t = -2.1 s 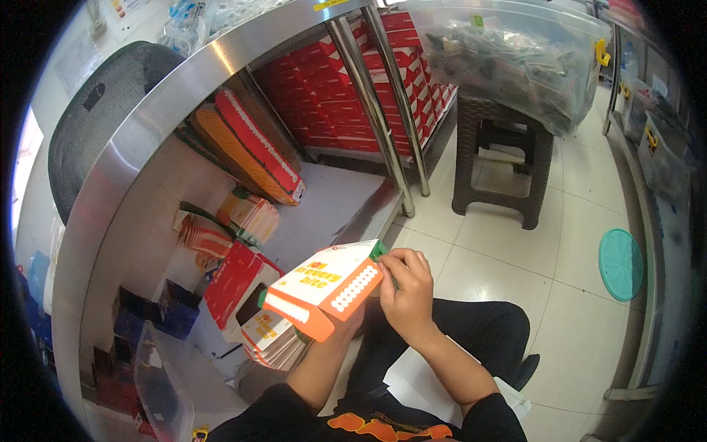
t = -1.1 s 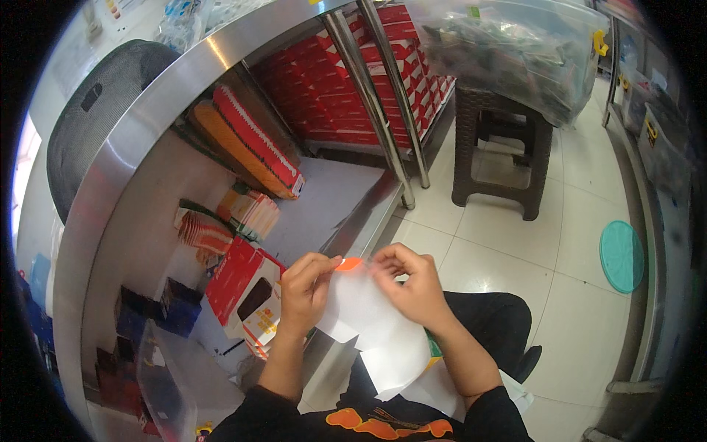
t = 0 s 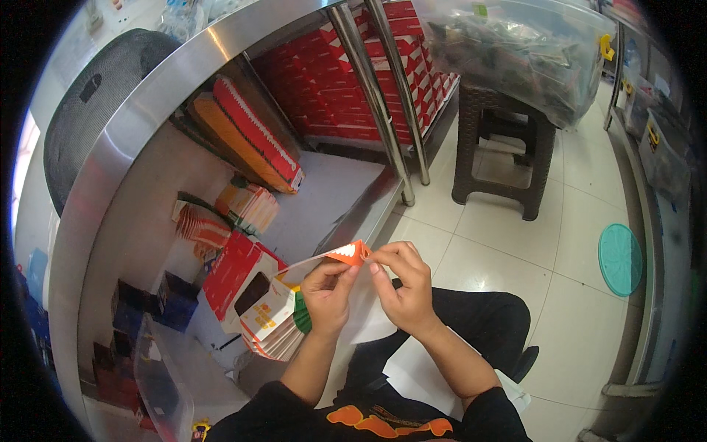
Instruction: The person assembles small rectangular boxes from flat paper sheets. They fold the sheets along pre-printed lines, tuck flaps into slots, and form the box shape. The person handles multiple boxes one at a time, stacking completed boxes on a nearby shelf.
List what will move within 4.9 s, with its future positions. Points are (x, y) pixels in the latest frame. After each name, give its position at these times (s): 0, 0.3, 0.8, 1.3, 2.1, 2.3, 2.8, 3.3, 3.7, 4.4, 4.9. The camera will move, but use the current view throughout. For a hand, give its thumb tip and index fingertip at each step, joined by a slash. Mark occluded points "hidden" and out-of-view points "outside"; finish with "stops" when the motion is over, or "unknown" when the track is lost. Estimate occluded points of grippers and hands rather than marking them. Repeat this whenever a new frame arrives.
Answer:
printed paper food box: (356, 290) (355, 292) (358, 294) (347, 252) (366, 266) (364, 262) (336, 242) (358, 278) (364, 289) (368, 291) (369, 284)
left hand: (355, 271)/(350, 266) (355, 271)/(349, 266) (359, 269)/(352, 263) (342, 260)/(339, 257) (371, 268)/(368, 263) (372, 268)/(369, 263) (369, 259)/(361, 247) (314, 260)/(315, 254) (344, 273)/(342, 261) (368, 280)/(349, 285) (373, 282)/(357, 274)
right hand: (375, 267)/(371, 258) (378, 263)/(374, 257) (377, 266)/(376, 257) (367, 269)/(369, 256) (385, 268)/(387, 257) (384, 263)/(385, 257) (363, 278)/(363, 239) (376, 275)/(371, 271) (379, 264)/(378, 260) (371, 279)/(372, 276) (373, 273)/(372, 274)

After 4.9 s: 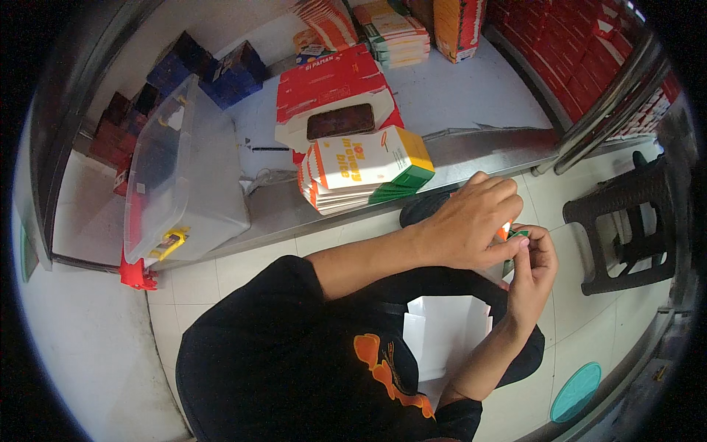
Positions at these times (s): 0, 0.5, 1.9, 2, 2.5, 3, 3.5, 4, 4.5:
printed paper food box: (508, 241) (528, 215) (507, 185) (506, 187) (514, 197) (525, 196) (561, 217) (527, 216) (519, 217)
left hand: (516, 246)/(507, 221) (516, 262)/(534, 186) (509, 206)/(485, 158) (508, 205)/(484, 158) (510, 223)/(495, 171) (514, 212)/(507, 181) (589, 253)/(587, 241) (571, 209)/(564, 210) (554, 214)/(555, 213)
right hand: (521, 236)/(515, 233) (547, 238)/(557, 215) (515, 223)/(517, 218) (514, 224)/(514, 221) (511, 231)/(518, 224) (545, 239)/(556, 222) (615, 250)/(619, 246) (575, 231)/(587, 218) (577, 237)/(578, 230)

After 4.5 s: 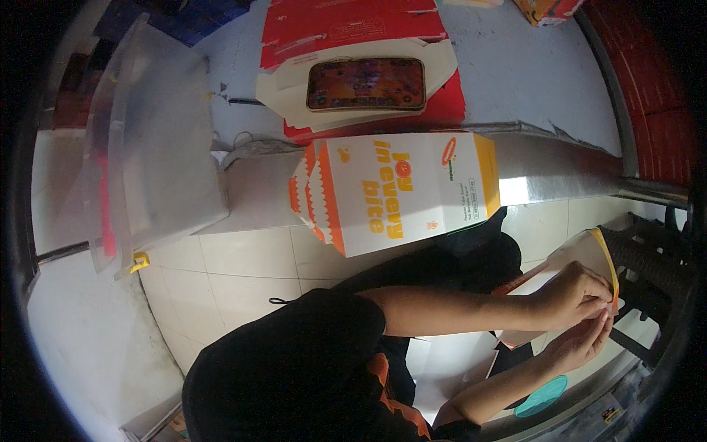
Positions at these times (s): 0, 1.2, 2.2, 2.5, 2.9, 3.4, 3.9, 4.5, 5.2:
printed paper food box: (563, 271) (565, 268) (566, 263) (572, 259) (600, 218) (584, 312) (602, 312) (584, 344) (494, 166)
left hand: (602, 309)/(603, 308) (605, 304)/(604, 301) (596, 315)/(593, 313) (599, 318)/(595, 318) (610, 310)/(606, 300) (594, 273)/(600, 249) (602, 308)/(601, 295) (583, 315)/(589, 310) (457, 255)/(469, 223)
right hand: (604, 318)/(607, 305) (605, 316)/(612, 300) (600, 316)/(611, 303) (602, 324)/(608, 314) (594, 330)/(606, 307) (616, 352)/(619, 328) (588, 334)/(590, 315) (605, 318)/(618, 309) (549, 221)/(586, 193)

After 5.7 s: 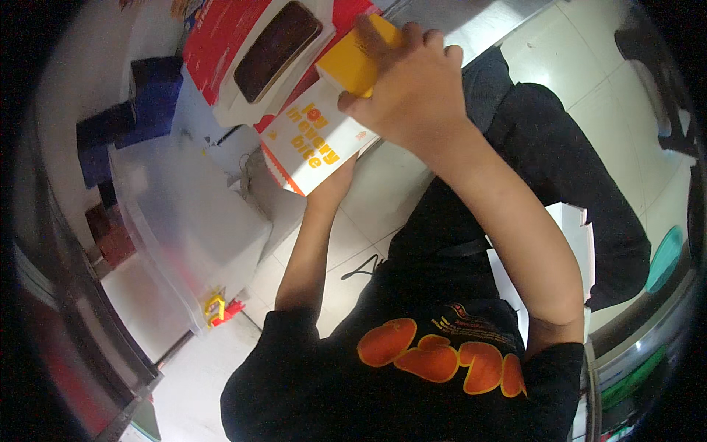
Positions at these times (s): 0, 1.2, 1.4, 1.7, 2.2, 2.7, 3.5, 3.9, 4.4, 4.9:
printed paper food box: (331, 110) (342, 103) (354, 92) (356, 75) stops
printed paper food box: (536, 282) (536, 282) (536, 282) (552, 286) (556, 309) (555, 323) hidden (589, 394) (591, 401) (619, 420)
stack of flat paper box sheets: (547, 282) (547, 282) (547, 282) (547, 282) (547, 282) (547, 282) (540, 286) (536, 332) (546, 424) (554, 431)
left hand: (353, 145)/(338, 127) (329, 145)/(299, 124) (318, 142)/(289, 124) (291, 161)/(247, 144) (563, 291)/(593, 236) (552, 271)/(537, 178) (540, 219)/(536, 185) (538, 270)/(551, 246) (550, 391)/(560, 365) outside
right hand: (358, 91)/(373, 22) (355, 94)/(374, 23) (455, 203)/(478, 153) (504, 271)/(530, 239) (556, 294)/(554, 291) (559, 283)/(552, 287) unknown

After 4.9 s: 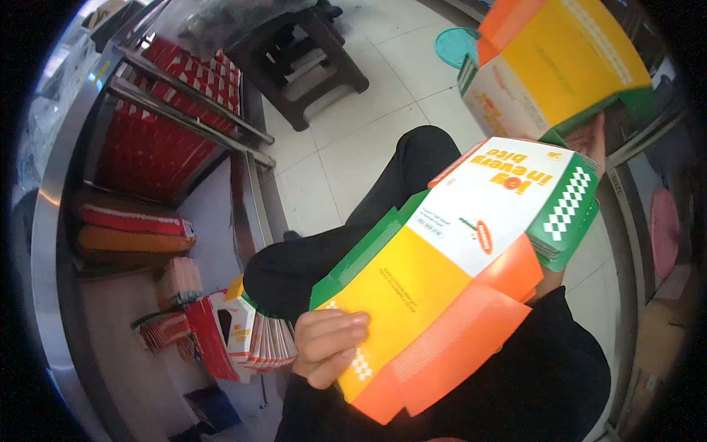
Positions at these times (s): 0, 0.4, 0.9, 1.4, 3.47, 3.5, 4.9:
printed paper food box: (552, 72) (562, 86) (525, 60) (226, 155) (236, 216) (234, 218) (217, 238)
stack of flat paper box sheets: (447, 265) (465, 223) (430, 235) (435, 229) (408, 245) stops
left hand: (363, 353)/(350, 353) (396, 306)/(373, 292) (372, 245)/(365, 234) (367, 250)/(358, 238) (268, 223)/(251, 234) (269, 224)/(254, 234) (251, 211)/(240, 208)
right hand: (600, 114)/(587, 90) (599, 130)/(586, 107) (543, 84)/(547, 72) (219, 161)/(210, 146) (269, 228)/(262, 223) (271, 230)/(264, 225) (265, 200)/(256, 194)

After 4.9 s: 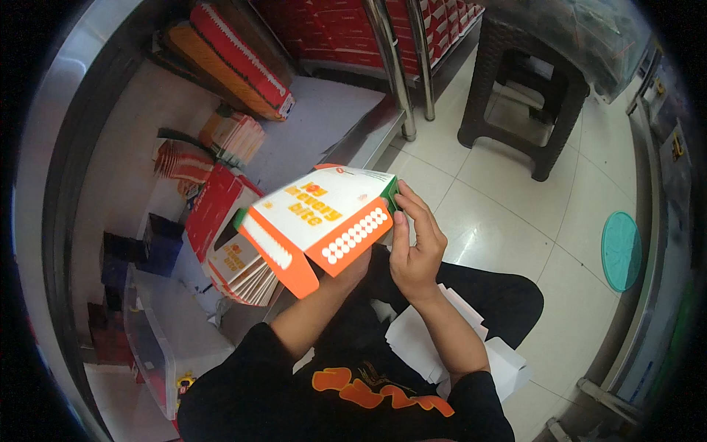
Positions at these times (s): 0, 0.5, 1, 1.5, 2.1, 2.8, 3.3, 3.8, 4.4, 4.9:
printed paper food box: (320, 219) (322, 212) (336, 193) (381, 245) (397, 257) (395, 212) (397, 226) (377, 200) (391, 225) (397, 244)
left hand: (377, 212)/(367, 189) (363, 203)/(346, 170) (381, 206)/(372, 181) (401, 250)/(403, 249) (365, 200)/(376, 188) (390, 188)/(387, 184) (409, 208)/(408, 199) (343, 182)/(354, 186) (370, 194)/(368, 190) (374, 201)/(360, 213)
right hand: (400, 213)/(398, 196) (404, 210)/(397, 198) (387, 219)/(389, 185) (390, 219)/(387, 209) (430, 196)/(424, 195) (422, 210)/(421, 196) (428, 207)/(425, 197) (406, 207)/(404, 182) (403, 206)/(407, 200) (392, 227)/(386, 220)

